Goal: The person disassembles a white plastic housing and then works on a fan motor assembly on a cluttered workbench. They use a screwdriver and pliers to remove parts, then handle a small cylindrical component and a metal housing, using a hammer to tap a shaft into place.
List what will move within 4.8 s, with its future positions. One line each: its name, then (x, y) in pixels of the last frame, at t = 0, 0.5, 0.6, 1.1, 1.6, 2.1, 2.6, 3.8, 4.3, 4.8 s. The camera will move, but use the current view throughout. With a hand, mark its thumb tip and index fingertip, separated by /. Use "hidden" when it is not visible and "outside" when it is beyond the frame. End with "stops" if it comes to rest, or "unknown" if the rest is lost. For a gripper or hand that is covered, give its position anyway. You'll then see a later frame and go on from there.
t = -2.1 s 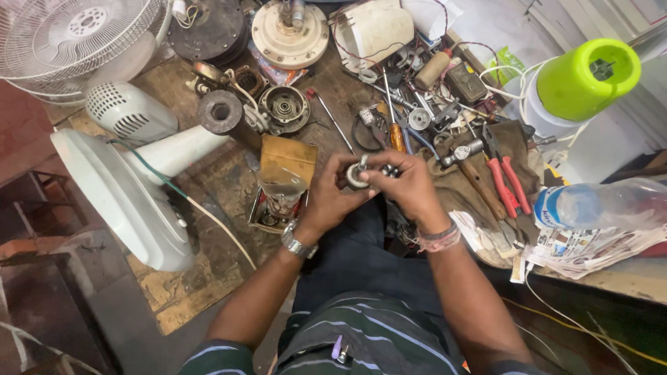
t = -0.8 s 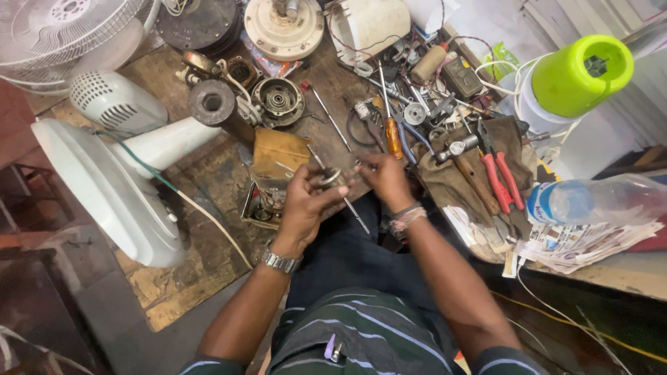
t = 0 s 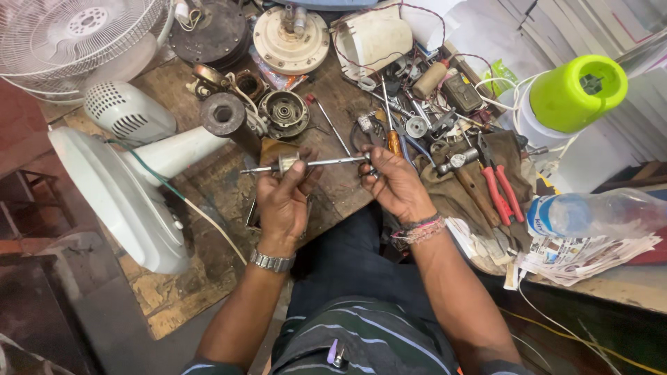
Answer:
metal rotor with shaft: (291, 165) (295, 169) (296, 167) (300, 171) (321, 171) (319, 171) (320, 173) (304, 174) (342, 179) (346, 184)
small metal bushing: (369, 158) (367, 151) hidden hidden hidden hidden hidden hidden hidden (377, 174)
left hand: (299, 166)/(288, 148) (308, 171)/(285, 156) (309, 171)/(288, 154) (319, 177)/(299, 161) (331, 175)/(312, 161) (330, 178)/(311, 160) (333, 180)/(311, 162) (317, 180)/(303, 162) (337, 214)/(337, 159) (347, 205)/(345, 169)
right hand: (374, 149)/(363, 147) (371, 149)/(365, 143) (364, 154)/(357, 148) (349, 156)/(344, 159) (343, 166)/(340, 174) (344, 167)/(343, 170) (344, 167)/(343, 171) (381, 155)/(374, 151) (364, 164)/(353, 168) (345, 181)/(359, 180)

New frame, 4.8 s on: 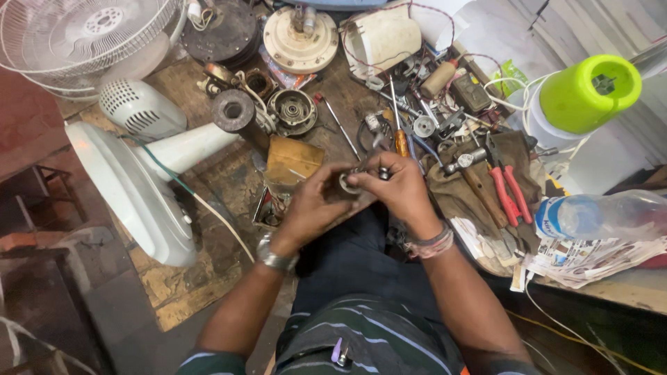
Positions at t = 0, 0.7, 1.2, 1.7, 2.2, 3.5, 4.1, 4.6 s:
metal rotor with shaft: (352, 182) (345, 180) (346, 179) (318, 186) (311, 175) (325, 177) (325, 179) (273, 167)
small metal bushing: (384, 173) (375, 190) (376, 188) (388, 183) hidden (373, 186) (373, 187) (352, 198)
left hand: (353, 203)/(352, 167) (359, 191)/(349, 163) (360, 192)/(349, 164) (331, 204)/(319, 173) (321, 179)/(309, 163) (334, 188)/(320, 163) (334, 190)/(319, 164) (281, 171)/(276, 153)
right hand: (351, 180)/(366, 178) (347, 187)/(354, 175) (348, 188)/(355, 174) (369, 178)/(373, 169) (369, 166)/(363, 157) (350, 186)/(351, 173) (351, 183)/(352, 178) (340, 177)/(340, 189)

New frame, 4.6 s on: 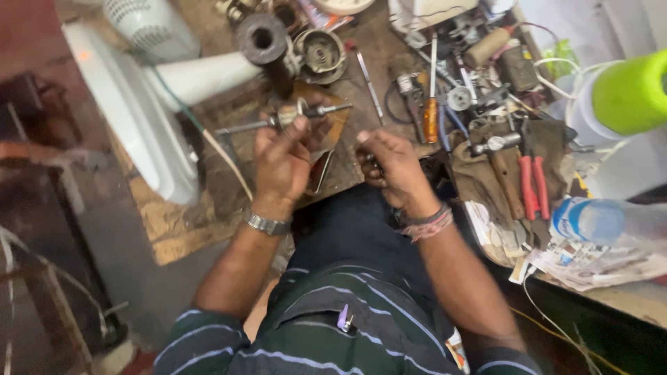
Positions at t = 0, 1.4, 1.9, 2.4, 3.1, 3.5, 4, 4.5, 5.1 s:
metal rotor with shaft: (293, 115) (232, 119) (231, 121) (215, 117) (363, 121) (382, 98) (372, 110) stops
small cardboard parts box: (316, 158) (305, 151) (306, 154) (291, 159) (293, 167) (293, 167) (300, 155) (289, 173) (319, 214)
left hand: (302, 120)/(298, 100) (248, 125)/(223, 109) (246, 124)/(224, 109) (230, 123)/(206, 105) (380, 129)/(364, 118) (398, 107)/(377, 99) (329, 166)/(300, 127) (316, 196)/(300, 157) (326, 238)/(328, 175)
right hand: (361, 139)/(358, 151) (294, 179)/(292, 168) (348, 112)/(352, 116) (292, 188)/(276, 163) (314, 226)/(304, 207) (365, 221)/(363, 210) (365, 152)/(367, 118) (368, 186)/(370, 164) (355, 230)/(356, 193)

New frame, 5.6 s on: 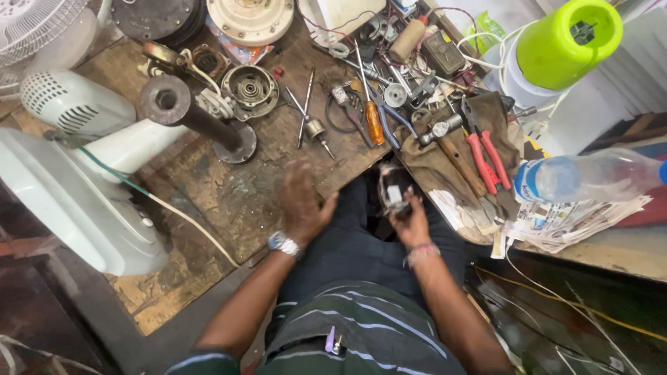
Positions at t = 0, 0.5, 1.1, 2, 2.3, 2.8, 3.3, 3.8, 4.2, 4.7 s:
small cardboard parts box: (394, 191) (398, 175) hidden hidden hidden hidden hidden hidden hidden hidden
left hand: (347, 194)/(317, 153) (341, 211)/(310, 167) (344, 211)/(320, 173) (327, 209)/(303, 173) (324, 197)/(291, 162) (317, 186)/(279, 153) (320, 184)/(282, 152) (297, 170)/(251, 148) (263, 141)/(198, 127) (260, 128)/(199, 118)
right hand: (409, 176)/(401, 175) (394, 149)/(381, 149) (410, 135)/(392, 138) (373, 133)/(365, 151) (329, 219)/(348, 228) (319, 297)/(335, 300) (363, 272)/(364, 269) (317, 223)/(319, 220) (357, 176)/(359, 177) (368, 179)/(372, 176)

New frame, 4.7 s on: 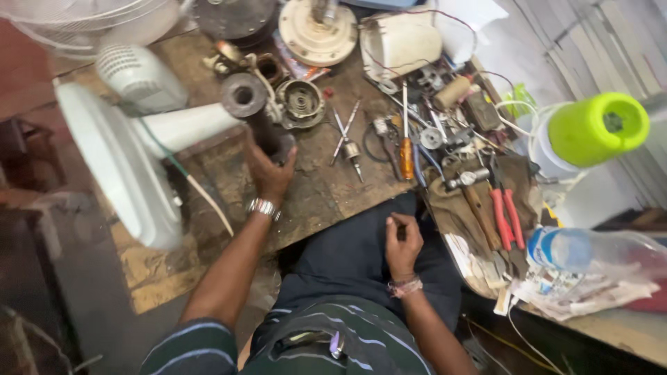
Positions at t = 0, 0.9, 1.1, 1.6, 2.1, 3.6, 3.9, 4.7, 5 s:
flanged steel pipe: (263, 127) (317, 182) (316, 173) (310, 169) (320, 178) (322, 190) (325, 195) (333, 187) (319, 197)
white table fan body with motor housing: (149, 139) (149, 139) (151, 139) (135, 166) (138, 199) stops
wired stator and motor end cover: (248, 63) (248, 63) (248, 63) (248, 63) (248, 63) (255, 102) (231, 134) (242, 126) (242, 126)
left hand: (299, 139)/(246, 117) (313, 176)/(323, 159) (264, 104)/(264, 88) (243, 117)/(244, 84) (250, 166)/(262, 151) (279, 107)/(270, 86) (298, 139)/(279, 98) (310, 188)/(301, 159) (311, 188)/(305, 147)
right hand: (389, 210)/(393, 207) (343, 225)/(328, 201) (341, 218)/(325, 196) (331, 215)/(319, 194) (324, 210)/(333, 189) (323, 212)/(335, 191) (325, 216)/(338, 197) (336, 210)/(353, 200) (319, 224)/(340, 210)

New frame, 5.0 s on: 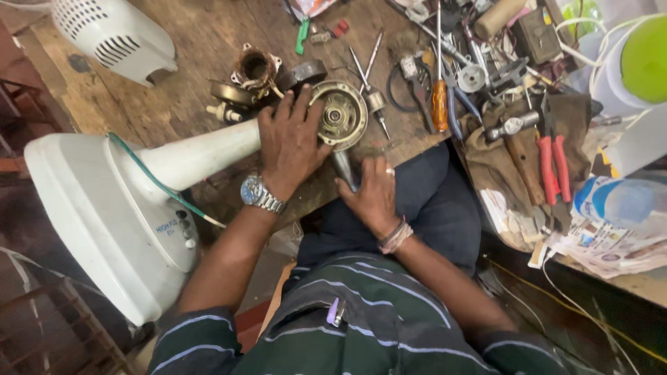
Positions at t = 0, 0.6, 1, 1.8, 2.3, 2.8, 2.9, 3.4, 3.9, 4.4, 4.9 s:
flanged steel pipe: (339, 154) (339, 163) (336, 150) (355, 148) (356, 148) (354, 147) (356, 148) (353, 149) stops
white table fan body with motor housing: (146, 179) (165, 168) (167, 175) (153, 178) (155, 176) (164, 171) (164, 173) (155, 180) stops
left hand: (330, 146)/(320, 100) (335, 145)/(332, 93) (326, 138)/(317, 115) (321, 150)/(317, 86) (326, 138)/(316, 83) (334, 133)/(324, 74) (335, 138)/(326, 78) (316, 145)/(308, 82) (315, 139)/(307, 76) (314, 142)/(306, 81) (313, 145)/(303, 84)
right hand: (340, 182)/(361, 165) (345, 200)/(364, 159) (341, 201)/(347, 175) (362, 193)/(372, 172) (363, 193)/(371, 175) (364, 191)/(371, 172) (364, 192)/(371, 172) (361, 197)/(368, 177) (445, 105)/(448, 96) (448, 100)/(452, 93) (396, 136)/(401, 125)

